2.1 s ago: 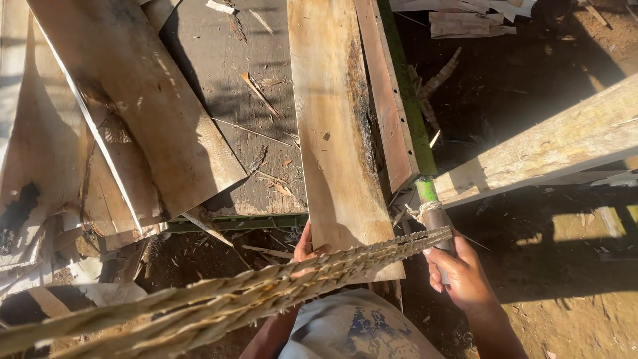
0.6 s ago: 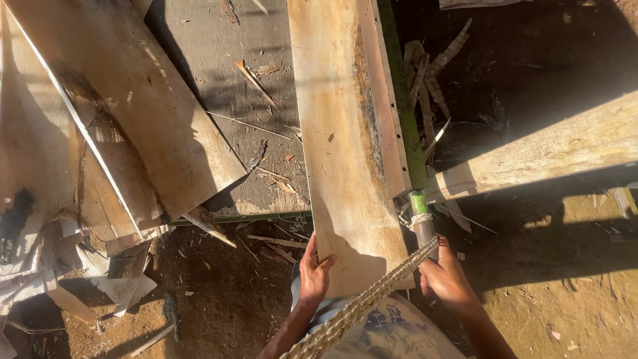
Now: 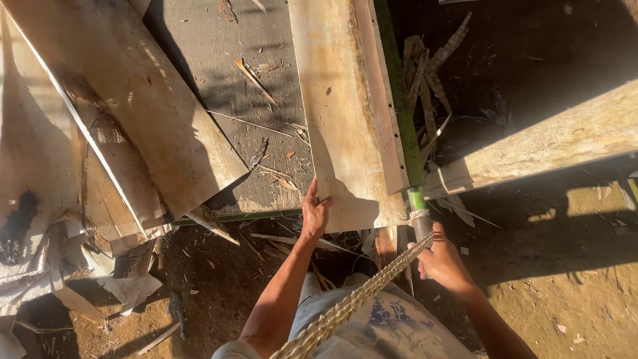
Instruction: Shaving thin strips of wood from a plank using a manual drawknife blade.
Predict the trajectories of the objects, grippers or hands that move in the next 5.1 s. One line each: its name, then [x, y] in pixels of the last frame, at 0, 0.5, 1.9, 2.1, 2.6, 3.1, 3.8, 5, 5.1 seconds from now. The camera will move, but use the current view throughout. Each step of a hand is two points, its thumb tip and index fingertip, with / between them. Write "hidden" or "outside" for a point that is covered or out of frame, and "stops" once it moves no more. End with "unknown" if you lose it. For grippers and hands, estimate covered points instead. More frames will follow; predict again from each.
long green lever cutter blade with pipe handle: [389, 90] [385, 104] [400, 68] stops
long tan veneer sheet with a small knot: [341, 100] [339, 99] [298, 91] [291, 102] [279, 125] [275, 175] [136, 205] outside outside
wide veneer sheet with a dark ragged edge: [135, 95] [135, 95] [135, 95] [135, 95] [135, 95] [135, 95] [135, 95] [104, 113] [90, 121]
left hand: [330, 192]/[314, 171] [329, 173]/[314, 149] [276, 218]/[285, 210] [283, 232]/[291, 224] [289, 197]/[301, 190] [294, 220]/[280, 203] [146, 292]/[106, 274] [166, 238]/[168, 232] [144, 246]/[146, 235]
right hand: [411, 242]/[421, 227] [400, 241]/[407, 240] [427, 248]/[402, 242] [353, 261]/[360, 249] [356, 310]/[350, 281] [392, 296]/[409, 269] [314, 256]/[314, 227] [256, 202]/[238, 180] [245, 206]/[229, 183]

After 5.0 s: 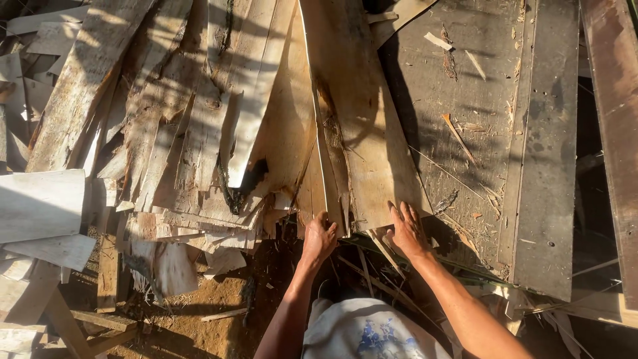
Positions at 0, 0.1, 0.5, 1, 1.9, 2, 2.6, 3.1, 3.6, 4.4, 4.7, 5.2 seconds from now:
long green lever cutter blade with pipe handle: [616, 110] [616, 110] [616, 110] [616, 110] [616, 110] [616, 110] [616, 110] [630, 214] [637, 216] [618, 221] [596, 214] [598, 223]
wide veneer sheet with a dark ragged edge: [354, 105] [354, 107] [361, 106] [452, 111] [514, 207] [517, 213] [521, 190] [532, 193] [521, 189] [516, 191] [516, 189] [534, 198]
left hand: [332, 222]/[327, 217] [331, 222]/[324, 213] [361, 219]/[359, 207] outside/[587, 272] [433, 277]/[412, 261] [446, 299]/[427, 282] [438, 308]/[435, 286] [454, 295]/[446, 270] [463, 266]/[455, 245] [467, 265]/[450, 242] [468, 266]/[453, 241] [484, 263]/[475, 236]
right hand: [395, 227]/[394, 202] [390, 226]/[393, 201] [396, 235]/[394, 211] [457, 258]/[461, 257] [478, 335]/[474, 316] [476, 343]/[473, 323] outside outside outside/[637, 354] outside/[607, 355] [568, 353]/[573, 342] [576, 358]/[579, 346]

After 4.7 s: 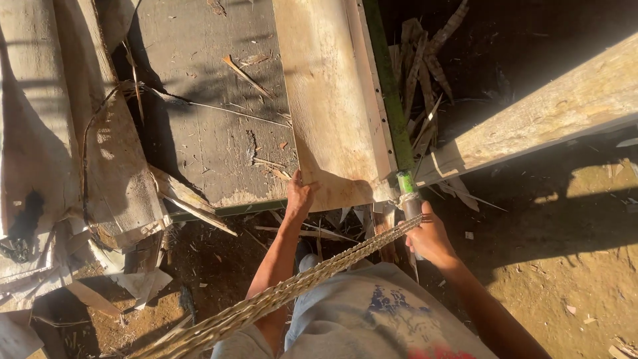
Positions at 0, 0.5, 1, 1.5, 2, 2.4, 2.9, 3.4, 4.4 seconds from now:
long green lever cutter blade with pipe handle: [382, 85] [388, 94] [402, 94] [382, 97] [384, 95] [378, 86] [376, 93] [358, 89] [358, 89]
wide veneer sheet with a dark ragged edge: [329, 95] [328, 99] [330, 108] [330, 108] [325, 111] [311, 111] [312, 118] [300, 110] [280, 117]
left hand: [319, 191]/[304, 174] [313, 186]/[289, 165] [505, 209]/[487, 206] [443, 226]/[429, 227] [317, 200]/[292, 192] [294, 218]/[292, 215] [297, 216]/[294, 217] [290, 218]/[284, 210] [283, 196]/[293, 197]
right hand: [404, 231]/[409, 218] [411, 232]/[414, 219] [434, 225]/[438, 229] [399, 242]/[399, 243] [406, 232]/[414, 217] [409, 234]/[415, 220] [417, 234]/[418, 222] [351, 248]/[363, 212] [322, 278]/[324, 266]

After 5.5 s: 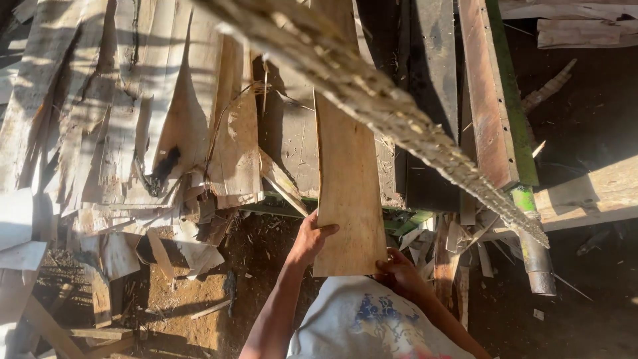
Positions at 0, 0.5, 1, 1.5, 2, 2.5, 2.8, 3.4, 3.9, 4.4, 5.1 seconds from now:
wide veneer sheet with a dark ragged edge: [344, 130] [237, 169] outside outside stops
narrow pale split veneer strip: [158, 75] [158, 75] [158, 75] [158, 75] [158, 75] [158, 75] [184, 85] [225, 100] [227, 105] [231, 92] [264, 117]
left hand: [338, 226]/[336, 209] [294, 269]/[289, 256] [24, 328]/[43, 297] [209, 227]/[209, 221] [187, 180]/[171, 172] [179, 184]/[161, 176] [149, 185]/[157, 186] [159, 211]/[166, 208] [240, 199]/[236, 180] [236, 168]/[226, 148] [257, 219]/[267, 217]
right hand: [379, 260]/[381, 251] [363, 245]/[359, 228] [121, 224]/[113, 201] [249, 239]/[245, 231] [270, 218]/[268, 212] [220, 200]/[227, 190] [203, 176]/[233, 165] [261, 208]/[270, 195] [245, 229]/[271, 199] [263, 212]/[274, 192] [310, 234]/[310, 238]

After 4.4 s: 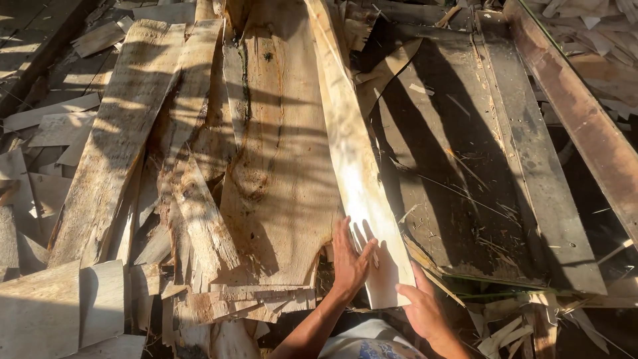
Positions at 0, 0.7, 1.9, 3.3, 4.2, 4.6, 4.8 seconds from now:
long green lever cutter blade with pipe handle: [583, 120] [583, 120] [583, 120] [583, 120] outside outside outside
narrow pale split veneer strip: [351, 160] [363, 182] [385, 186] [583, 217] [517, 202] [514, 189] [526, 191]
left hand: [377, 241]/[349, 218] [366, 295]/[365, 290] [389, 302]/[399, 294] [533, 339]/[516, 320] [471, 355]/[463, 353] [465, 335]/[460, 326] [485, 317]/[470, 311]
right hand: [399, 289]/[396, 264] [407, 305]/[399, 308] [405, 310]/[411, 281] [517, 331]/[515, 312] outside outside/[625, 292] outside/[620, 291]

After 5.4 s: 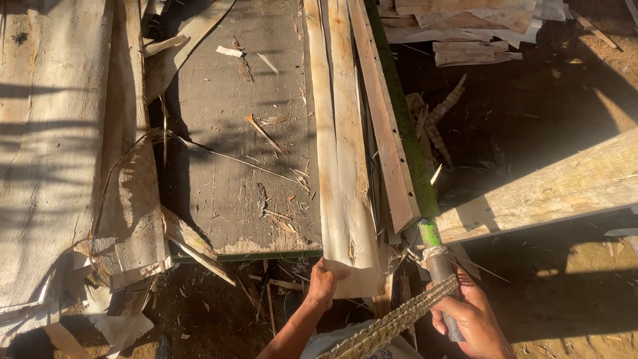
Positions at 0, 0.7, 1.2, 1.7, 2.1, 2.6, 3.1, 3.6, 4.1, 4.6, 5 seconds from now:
long green lever cutter blade with pipe handle: [393, 125] [393, 123] [391, 126] [387, 146] [383, 119] [389, 122] [395, 127] stops
narrow pale split veneer strip: [341, 150] [344, 140] [345, 126] [354, 138] [326, 125] [321, 131] [311, 139] [304, 147] [317, 144] [313, 152] [315, 157]
left hand: [349, 272]/[341, 259] [355, 261]/[346, 250] [353, 222]/[331, 213] [356, 221]/[336, 212] [327, 242]/[303, 227] [350, 266]/[324, 232] [301, 262]/[296, 237] [319, 261]/[317, 261] [336, 266]/[327, 257] [331, 278]/[323, 263] [338, 279]/[332, 264]
right hand: [435, 295]/[433, 269] [423, 289]/[424, 267] [419, 283]/[423, 263] [395, 286]/[399, 276] [408, 278]/[411, 269] [411, 287]/[420, 277] [412, 288]/[423, 276] [418, 286]/[427, 283] [418, 285]/[426, 284] [421, 283]/[427, 281] [454, 284]/[434, 271]

